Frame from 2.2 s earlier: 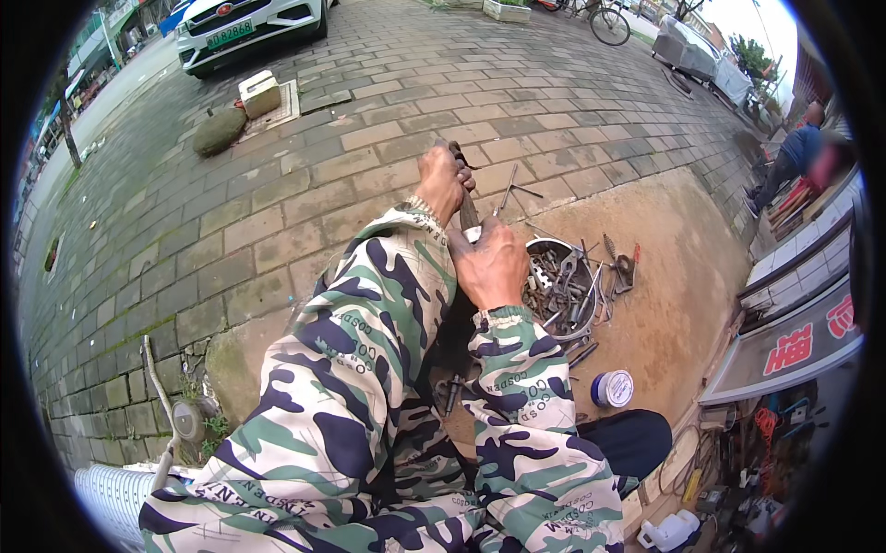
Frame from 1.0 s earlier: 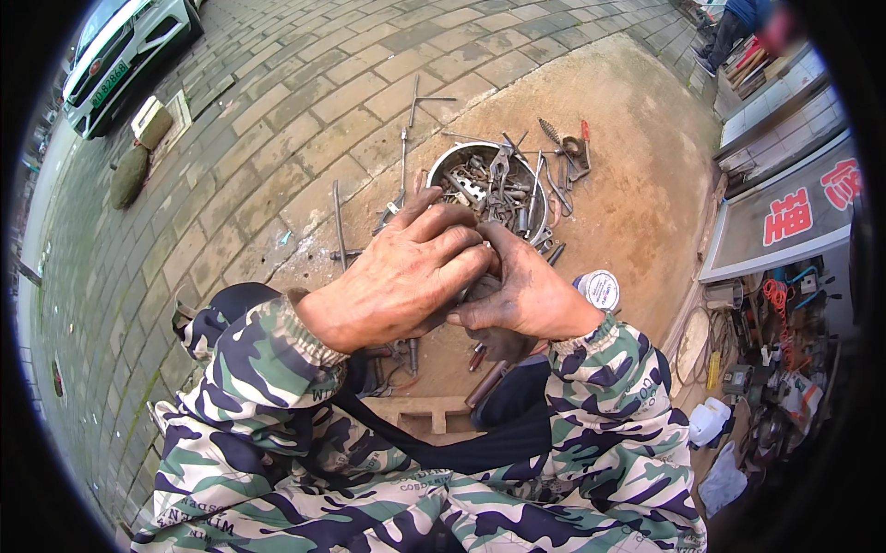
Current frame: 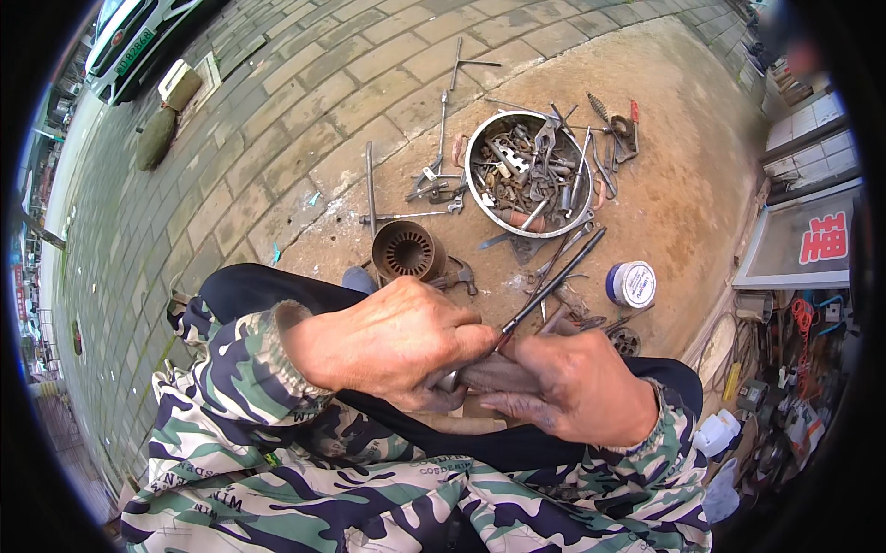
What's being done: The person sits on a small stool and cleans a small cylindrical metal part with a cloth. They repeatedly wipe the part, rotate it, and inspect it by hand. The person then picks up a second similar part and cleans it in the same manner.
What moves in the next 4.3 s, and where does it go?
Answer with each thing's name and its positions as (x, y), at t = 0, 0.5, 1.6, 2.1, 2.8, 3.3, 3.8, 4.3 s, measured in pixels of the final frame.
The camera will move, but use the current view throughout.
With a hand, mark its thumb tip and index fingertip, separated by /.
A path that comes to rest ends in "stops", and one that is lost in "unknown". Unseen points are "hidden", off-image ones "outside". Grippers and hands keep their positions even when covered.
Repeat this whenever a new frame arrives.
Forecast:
steel ball bearing: (448, 379) (379, 249) (475, 214) (461, 224) (472, 214) (487, 233) stops
brown cloth glove rag: (498, 373) (659, 259) (574, 255) (570, 247) (560, 248) (568, 256) (567, 255) (515, 290)
left hand: (448, 387)/(462, 348) (417, 317)/(414, 232) (442, 179)/(512, 205) (428, 183)/(512, 207) (444, 182)/(517, 200) (482, 241)/(518, 219) (529, 256)/(526, 245) (540, 267)/(541, 270)
right hand: (491, 399)/(529, 368) (654, 251)/(651, 238) (574, 247)/(580, 231) (575, 244)/(587, 212) (577, 249)/(583, 231) (608, 240)/(595, 217) (598, 251)/(593, 223) (557, 288)/(572, 194)

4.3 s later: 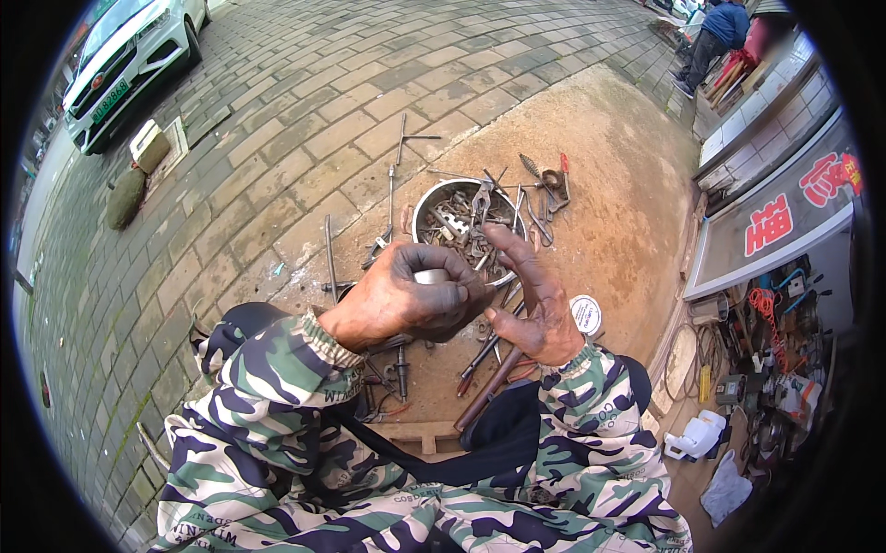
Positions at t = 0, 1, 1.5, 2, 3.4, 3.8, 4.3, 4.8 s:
steel ball bearing: (431, 278) (461, 287) (470, 290) (478, 292) (463, 296) (473, 293) (474, 305) (481, 293)
brown cloth glove rag: (457, 312) (488, 309) (463, 345) (471, 322) (455, 343) (451, 327) (475, 337) (450, 348)
left hand: (471, 292)/(474, 297) (453, 243)/(482, 291) (468, 276)/(478, 297) (469, 277)/(480, 302) (465, 283)/(460, 302) (478, 291)/(473, 303) (471, 322)/(484, 292) (482, 322)/(483, 283)
right hand: (492, 313)/(493, 239) (477, 311)/(487, 264) (472, 327)/(468, 276) (482, 323)/(486, 284) (463, 326)/(460, 285) (472, 322)/(476, 273) (480, 323)/(499, 268) (501, 307)/(506, 275)

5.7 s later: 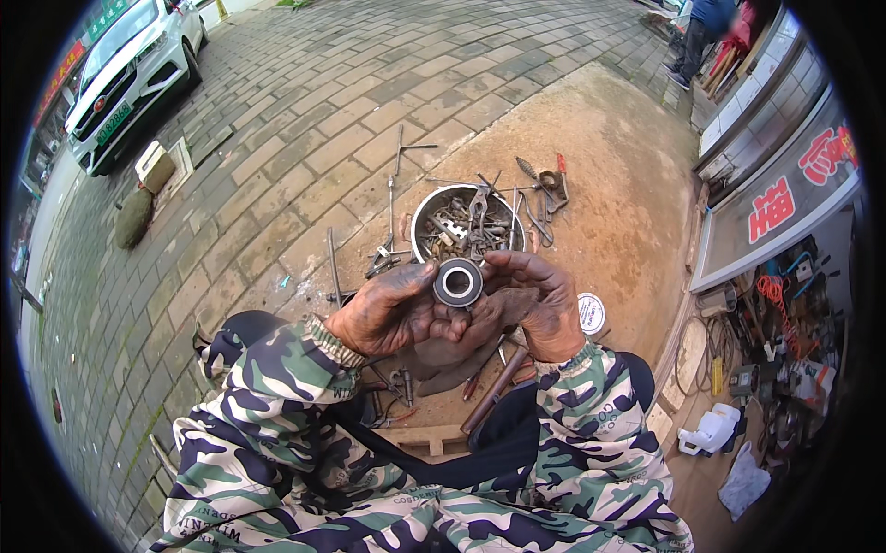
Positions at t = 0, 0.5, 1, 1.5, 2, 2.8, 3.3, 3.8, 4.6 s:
steel ball bearing: (458, 282) (458, 280) (454, 300) (459, 304) (470, 290) (466, 289) (469, 292) (467, 293) (468, 302)
brown cloth glove rag: (464, 339) (474, 313) (451, 337) (471, 329) (482, 320) (471, 320) (477, 333) (487, 322) (488, 320)
left hand: (426, 261)/(469, 280) (458, 302)/(468, 279) (454, 312)/(471, 278) (449, 314)/(473, 278) (459, 306)/(461, 273) (453, 304)/(467, 272) (454, 307)/(468, 272) (458, 308)/(469, 277) (450, 320)/(466, 291)
right hand: (498, 307)/(491, 255) (481, 301)/(481, 259) (467, 306)/(469, 270) (475, 302)/(465, 271) (511, 275)/(475, 263) (491, 286)/(462, 277) (514, 275)/(470, 270) (502, 277)/(484, 268) (503, 281)/(478, 284)

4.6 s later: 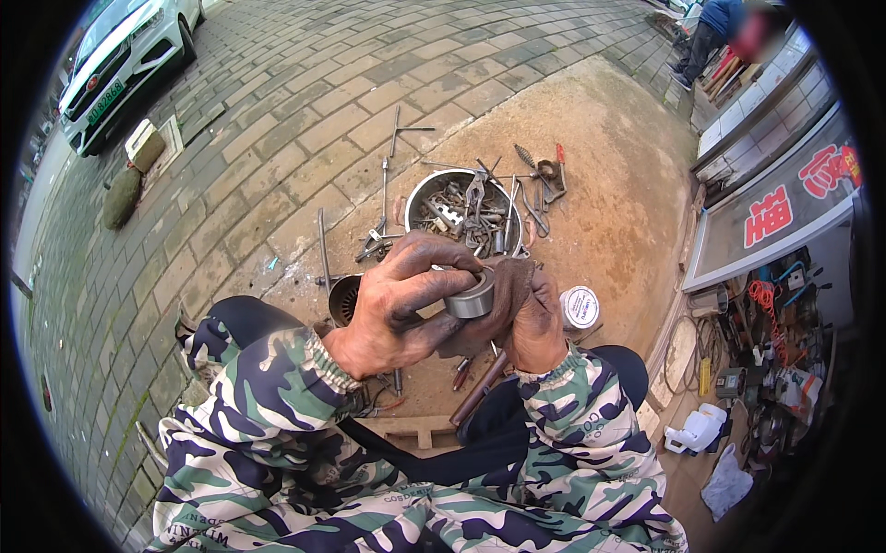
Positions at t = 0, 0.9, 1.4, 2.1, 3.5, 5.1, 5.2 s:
steel ball bearing: (471, 296) (467, 276) (469, 263) (465, 271) (459, 272) (453, 284) (452, 285)
brown cloth glove rag: (491, 315) (478, 319) (471, 311) (461, 320) (460, 317) (450, 324) (452, 322)
left hand: (450, 315)/(469, 284) (453, 285)/(472, 247) (459, 287)/(462, 246) (455, 294)/(461, 273) (454, 289)/(457, 260) (455, 290)/(456, 267) (455, 292)/(458, 269)
right hand: (510, 275)/(481, 276) (507, 278)/(474, 265) (493, 279)/(484, 253) (488, 282)/(472, 259) (478, 300)/(474, 276) (464, 302)/(460, 272) (465, 301)/(461, 274)

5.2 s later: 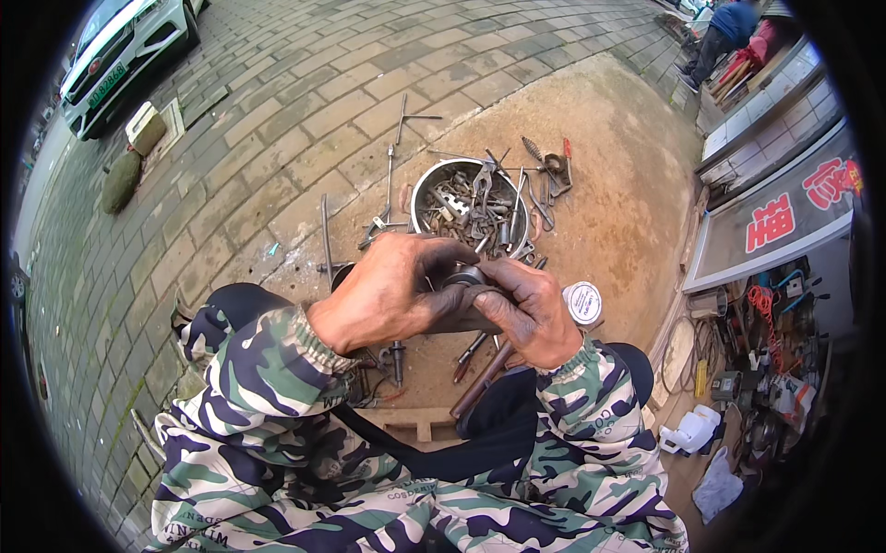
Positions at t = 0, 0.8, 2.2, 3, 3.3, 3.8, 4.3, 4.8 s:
steel ball bearing: (465, 278) (453, 243) (470, 257) (468, 261) (466, 261) (455, 238) (431, 221) (433, 225)
left hand: (469, 285)/(471, 262) (448, 239)/(454, 235) (469, 274)/(468, 239) (470, 268)/(473, 247) (465, 261)/(473, 246) (457, 269)/(464, 220) (399, 191)/(469, 224) (403, 199)/(468, 236)
right hand: (478, 295)/(474, 266) (484, 280)/(483, 246) (488, 288)/(487, 235) (483, 289)/(481, 235) (491, 292)/(492, 249) (492, 278)/(491, 254) stops

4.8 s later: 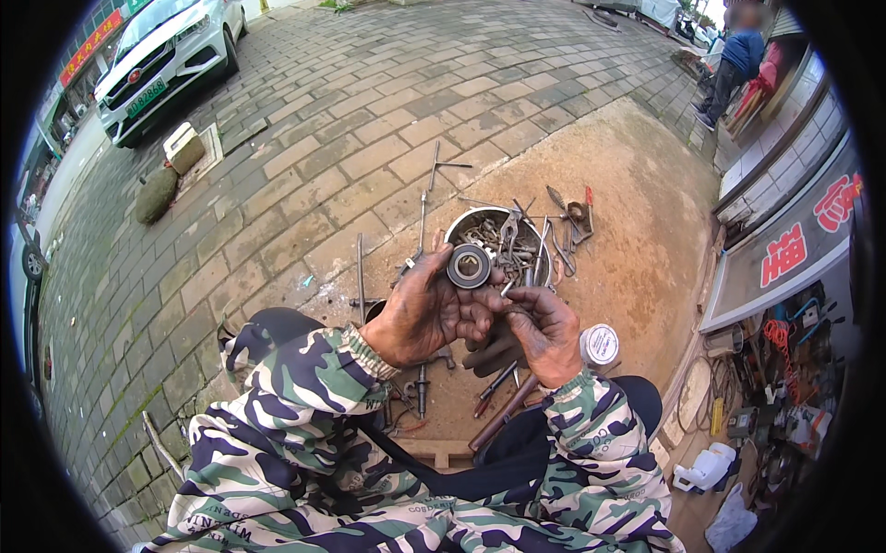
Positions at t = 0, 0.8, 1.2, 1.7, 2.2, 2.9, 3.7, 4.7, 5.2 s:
steel ball bearing: (468, 265) (495, 311) (498, 309) (504, 312) (500, 318) (502, 314) (488, 326) (494, 293) (513, 311)
brown cloth glove rag: (494, 346) (499, 347) (497, 351) (513, 356) (508, 376) (493, 365) (480, 360) (490, 339) (510, 381)
left hand: (443, 242)/(497, 276) (496, 309)/(500, 316) (496, 306)/(487, 299) (503, 333)/(496, 320) (507, 315)/(500, 326) (503, 319)/(497, 323) (487, 304)/(493, 313) (492, 295)/(490, 301) (497, 340)/(509, 311)
right hand: (510, 314)/(510, 295) (509, 324)/(518, 299) (513, 324)/(519, 307) (509, 319)/(501, 307) (514, 335)/(522, 330) (506, 327)/(520, 315) (510, 331)/(516, 320) (490, 335)/(501, 300) (521, 326)/(511, 303)

